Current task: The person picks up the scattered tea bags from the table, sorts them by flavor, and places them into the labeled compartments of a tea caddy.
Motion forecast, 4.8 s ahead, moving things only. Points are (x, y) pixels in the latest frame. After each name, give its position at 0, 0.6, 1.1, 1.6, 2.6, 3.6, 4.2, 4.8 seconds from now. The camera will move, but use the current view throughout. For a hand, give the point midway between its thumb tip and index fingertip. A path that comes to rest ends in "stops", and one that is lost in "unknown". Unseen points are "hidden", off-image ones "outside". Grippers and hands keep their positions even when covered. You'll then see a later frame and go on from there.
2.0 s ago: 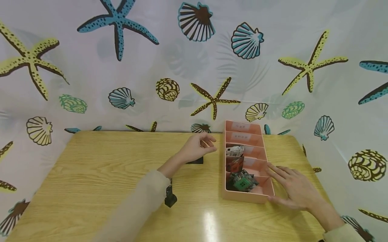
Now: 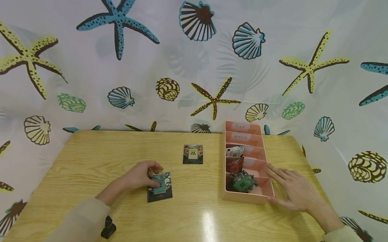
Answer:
dark tea bag packet with green label: (159, 187) (160, 188) (161, 186) (163, 184) (182, 166) (207, 147) (219, 137) (233, 131)
left hand: (156, 172) (156, 174) (158, 172) (160, 167) (176, 155) (196, 140) (207, 131) (218, 126)

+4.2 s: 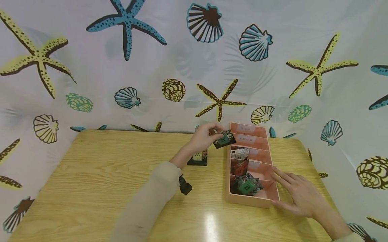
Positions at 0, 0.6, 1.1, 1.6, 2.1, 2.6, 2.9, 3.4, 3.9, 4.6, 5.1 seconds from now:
dark tea bag packet with green label: (224, 138) (238, 133) (243, 139) (243, 145) stops
left hand: (212, 132) (223, 127) (228, 133) (225, 135) (216, 135) (201, 139) (193, 141) (189, 143) (188, 147) stops

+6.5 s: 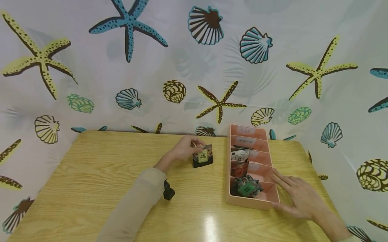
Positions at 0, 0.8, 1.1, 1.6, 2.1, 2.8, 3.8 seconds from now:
dark tea bag packet with yellow label: (202, 156) (217, 142) (221, 137) (229, 128) (239, 126) hidden hidden
left hand: (193, 145) (206, 135) (209, 131) (216, 124) (222, 125) (223, 129) (216, 139)

